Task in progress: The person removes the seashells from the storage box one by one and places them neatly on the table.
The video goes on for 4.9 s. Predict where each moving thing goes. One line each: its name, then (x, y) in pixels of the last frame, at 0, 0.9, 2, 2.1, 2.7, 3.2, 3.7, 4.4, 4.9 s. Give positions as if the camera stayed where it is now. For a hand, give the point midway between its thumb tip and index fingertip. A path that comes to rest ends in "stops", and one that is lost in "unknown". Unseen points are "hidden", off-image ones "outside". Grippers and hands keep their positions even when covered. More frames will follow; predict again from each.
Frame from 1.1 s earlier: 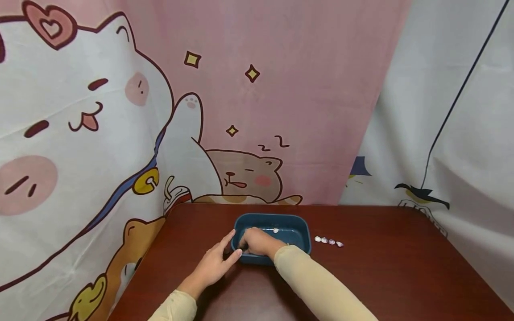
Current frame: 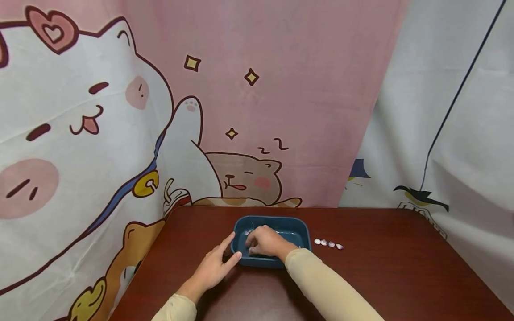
right hand: (252, 249) (352, 243) (351, 250) (351, 250) (350, 250) (349, 249) (334, 222) (274, 237) (278, 239)

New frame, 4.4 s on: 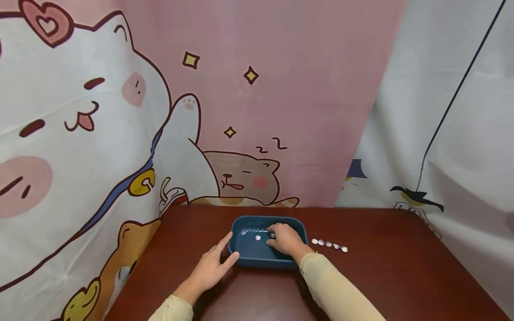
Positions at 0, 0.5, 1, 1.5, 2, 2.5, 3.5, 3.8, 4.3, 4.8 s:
small cream seashell: (272, 235) hidden hidden hidden hidden (336, 224) (354, 251) stops
right hand: (272, 236) (276, 239) (276, 240) (278, 239) (278, 231) (340, 223) (358, 250) stops

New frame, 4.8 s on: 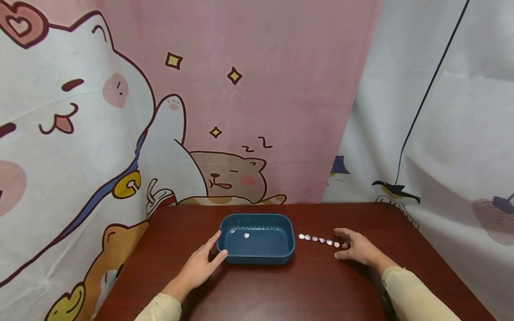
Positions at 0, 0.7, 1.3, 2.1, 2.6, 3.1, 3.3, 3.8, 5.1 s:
small pinkish-white seashell: (247, 235) (247, 235) (247, 235) (247, 235) (247, 235) hidden hidden hidden (343, 246)
right hand: (340, 245) (257, 231) (248, 237) (362, 244) (392, 248) unknown

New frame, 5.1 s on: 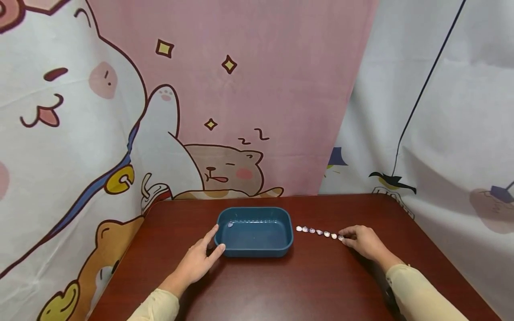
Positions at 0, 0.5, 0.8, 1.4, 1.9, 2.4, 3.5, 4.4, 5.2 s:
small purple seashell: (230, 225) (230, 225) (230, 225) hidden hidden hidden (269, 218) (348, 242) (348, 242)

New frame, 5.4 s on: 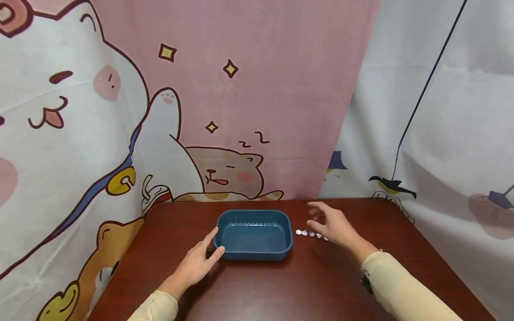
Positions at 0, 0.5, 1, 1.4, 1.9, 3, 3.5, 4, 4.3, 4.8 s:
right hand: (313, 218) (257, 242) (234, 243) (236, 238) (238, 237) (242, 245) (241, 243) (238, 246) stops

